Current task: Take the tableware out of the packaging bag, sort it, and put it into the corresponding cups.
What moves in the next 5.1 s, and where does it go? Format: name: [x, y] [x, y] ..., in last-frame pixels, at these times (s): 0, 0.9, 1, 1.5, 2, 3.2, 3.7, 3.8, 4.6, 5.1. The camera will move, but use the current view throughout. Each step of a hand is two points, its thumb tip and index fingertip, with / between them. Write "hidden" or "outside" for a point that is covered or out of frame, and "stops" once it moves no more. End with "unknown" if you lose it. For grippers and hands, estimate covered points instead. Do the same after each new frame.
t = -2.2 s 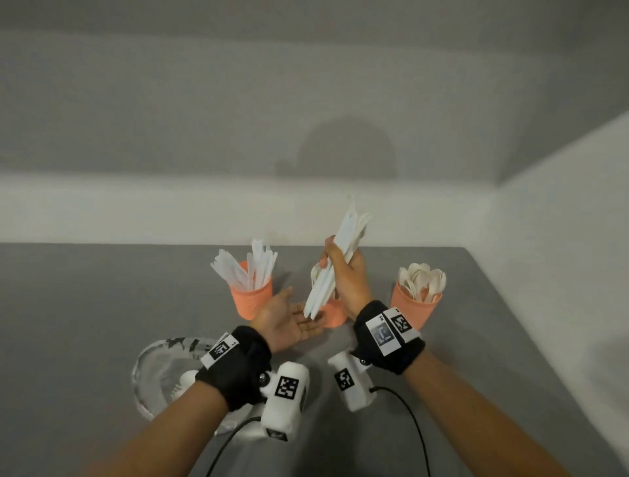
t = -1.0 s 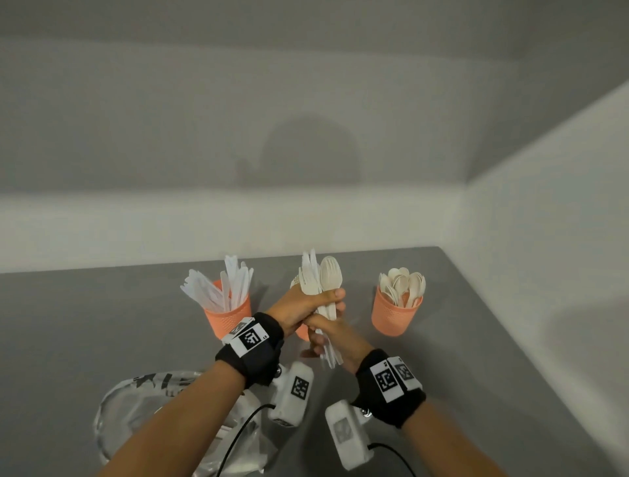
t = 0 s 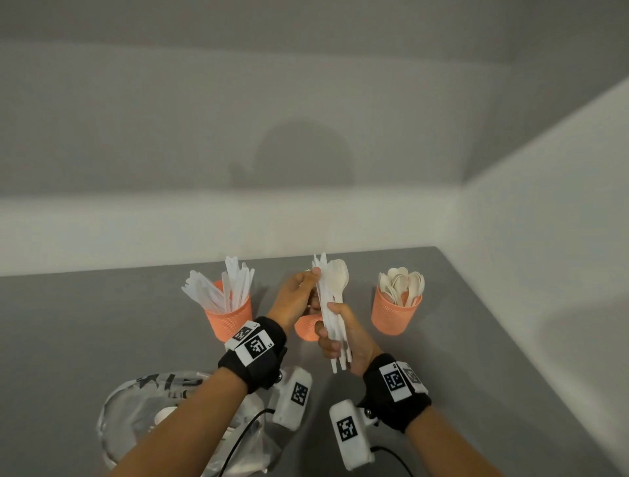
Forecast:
bunch of white plastic cutlery: [333, 307] [332, 304] [336, 304] [344, 304] [336, 306] [307, 297] [306, 298] [308, 297] [331, 294] [338, 296]
few white plastic knives: hidden hidden [303, 280] [287, 294] [297, 296] [216, 266] [225, 282] hidden hidden hidden
few white plastic forks: hidden hidden hidden hidden hidden hidden hidden hidden [291, 274] [289, 292]
left hand: [320, 268]/[325, 284] [312, 279]/[315, 290] [308, 276]/[313, 289] [307, 275]/[298, 272] [323, 282]/[319, 294] [225, 241]/[221, 245] [236, 253]/[239, 261] [233, 247]/[239, 253] [305, 264]/[307, 275] [287, 268]/[298, 280]
right hand: [325, 303]/[314, 314] [326, 298]/[314, 302] [329, 298]/[315, 302] [336, 298]/[328, 305] [324, 298]/[316, 317] [288, 297]/[293, 304] [293, 292]/[282, 300] [296, 292]/[283, 299] [315, 291]/[308, 299] [327, 289]/[320, 297]

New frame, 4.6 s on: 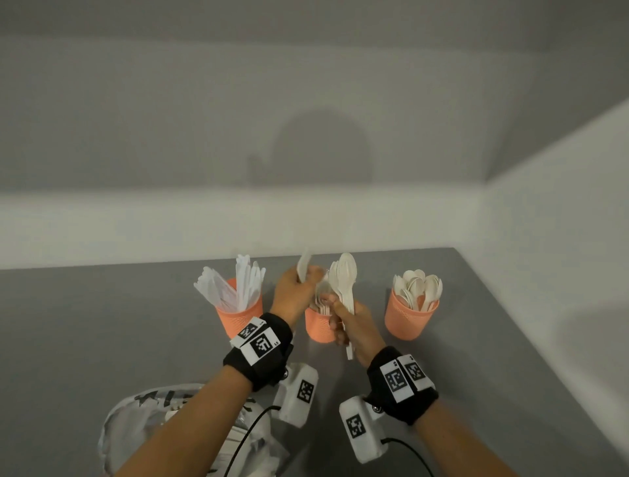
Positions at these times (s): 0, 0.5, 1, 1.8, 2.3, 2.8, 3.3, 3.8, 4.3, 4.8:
bunch of white plastic cutlery: [345, 297] [353, 299] [342, 302] [369, 326] [457, 265] [438, 282] [422, 290] hidden hidden hidden
few white plastic forks: [305, 275] [302, 294] [316, 295] [338, 295] [327, 252] [332, 272] [339, 284] hidden hidden hidden
left hand: [319, 265]/[321, 276] [300, 268]/[312, 281] [335, 284]/[338, 294] [357, 286]/[356, 302] [326, 226]/[339, 239] [336, 260]/[343, 273] [347, 281]/[341, 281] [340, 288]/[333, 277] [345, 292]/[329, 278] [339, 276]/[311, 243]
right hand: [329, 293]/[322, 301] [341, 292]/[334, 299] [344, 293]/[330, 303] [363, 304]/[349, 298] [463, 256]/[459, 248] [442, 272]/[439, 271] [429, 290]/[415, 279] [415, 281]/[418, 267] [407, 282]/[411, 266] [376, 274]/[379, 254]

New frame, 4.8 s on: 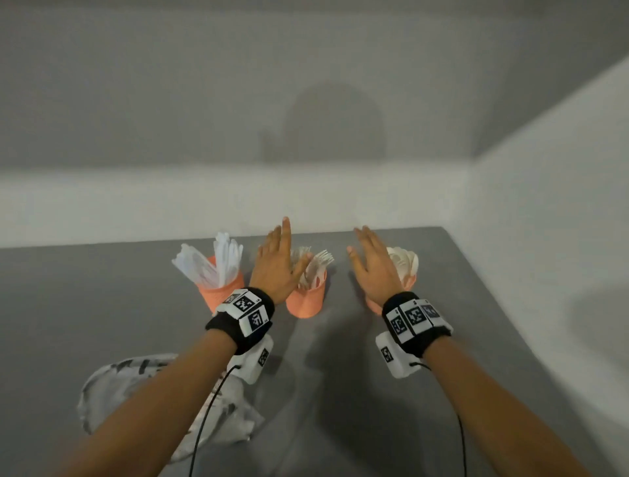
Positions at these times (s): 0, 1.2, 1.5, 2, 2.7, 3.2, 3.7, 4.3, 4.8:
printed clear plastic bag: [157, 398] [196, 374] [194, 374] [183, 384] [136, 377] stops
bunch of white plastic cutlery: hidden [191, 380] [194, 377] [195, 349] [257, 290] [330, 262] [333, 271] [309, 267] [313, 286]
left hand: [312, 252]/[287, 220] [155, 373]/[174, 342] [159, 367]/[178, 336] [139, 352]/[158, 345] [138, 295]/[142, 301] [288, 293]/[322, 319] [338, 272]/[337, 280] [338, 265]/[334, 270] [330, 258]/[328, 266]
right hand: [350, 250]/[355, 231] [206, 402]/[214, 368] [208, 390]/[217, 373] [192, 380]/[191, 363] [237, 286]/[232, 283] [307, 258]/[309, 254] [320, 276]/[320, 269] [302, 293]/[306, 281] [295, 288]/[288, 307]

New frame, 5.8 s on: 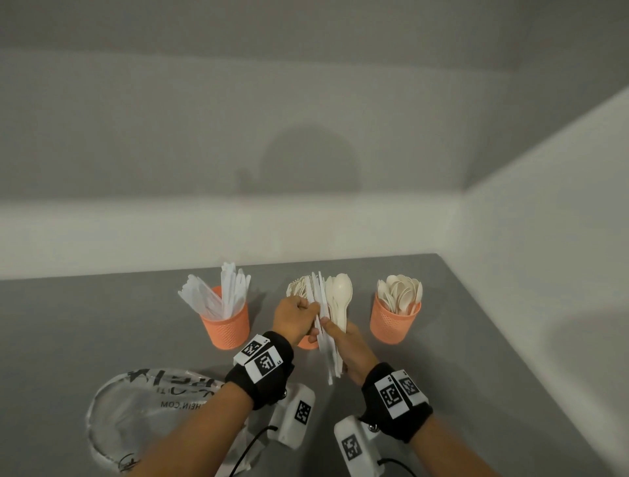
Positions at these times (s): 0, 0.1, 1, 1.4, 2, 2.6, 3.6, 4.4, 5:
bunch of white plastic cutlery: [332, 317] [333, 317] [340, 315] [339, 313] [319, 304] [319, 305] [334, 311] [323, 303] [345, 315]
few white plastic knives: hidden hidden [305, 305] [300, 305] [197, 245] [224, 283] hidden hidden hidden
left hand: [315, 306]/[313, 314] [309, 306]/[313, 315] [316, 298]/[315, 292] [303, 290]/[312, 296] [207, 220]/[207, 247] [235, 259]/[229, 268] [311, 292]/[320, 305] [335, 301]/[331, 295] [334, 298]/[335, 307]
right hand: [321, 317]/[312, 312] [320, 318]/[313, 312] [320, 319]/[317, 308] [319, 308]/[311, 306] [309, 303]/[299, 309] [308, 303]/[300, 318] [325, 308]/[309, 318] [317, 335]/[313, 338] [340, 305]/[325, 328]

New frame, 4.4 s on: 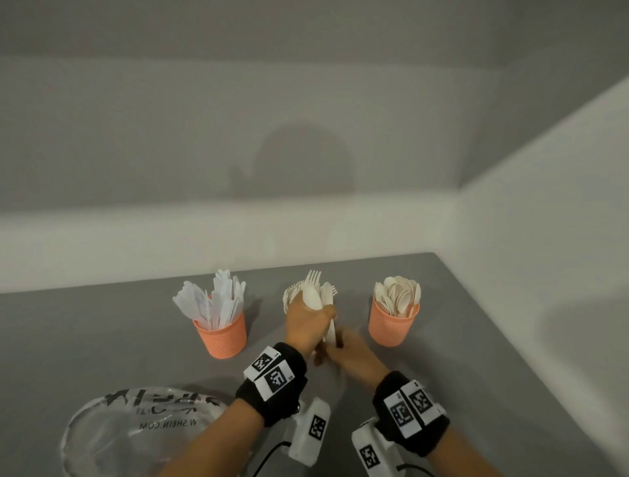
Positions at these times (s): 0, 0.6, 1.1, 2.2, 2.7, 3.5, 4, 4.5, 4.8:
bunch of white plastic cutlery: [320, 310] [343, 322] [343, 316] [342, 323] [345, 327] [343, 316] [364, 325] [429, 278] [435, 280]
few white plastic forks: hidden [313, 312] [316, 314] [305, 304] [304, 310] [309, 304] [337, 290] [290, 261] [311, 275]
left hand: [332, 306]/[328, 301] [331, 303]/[333, 313] [323, 302]/[329, 313] [325, 293]/[328, 307] [314, 291]/[324, 309] [319, 298]/[330, 305] [360, 286]/[348, 283] [295, 246]/[306, 249] [316, 257]/[326, 261]
right hand: [316, 343]/[311, 346] [338, 311]/[323, 336] [333, 314]/[330, 322] [321, 322]/[324, 328] [336, 317]/[326, 327] [339, 319]/[331, 319] [345, 309]/[341, 295] [416, 279]/[420, 273] [430, 276]/[437, 266]

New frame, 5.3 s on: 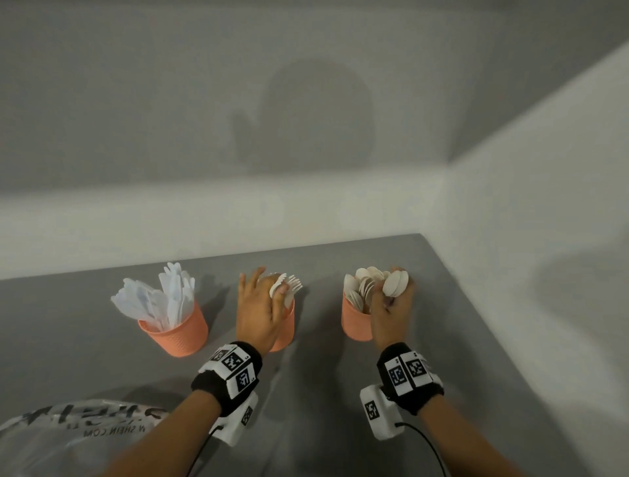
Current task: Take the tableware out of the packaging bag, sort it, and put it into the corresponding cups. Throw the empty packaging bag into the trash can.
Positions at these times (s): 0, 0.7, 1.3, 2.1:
left hand: [279, 286]/[284, 281] [294, 283]/[281, 266] [292, 290]/[269, 267] [298, 276]/[265, 260]
right hand: [375, 283]/[387, 273] [372, 270]/[372, 254] [342, 283]/[351, 273] [340, 280]/[360, 244]

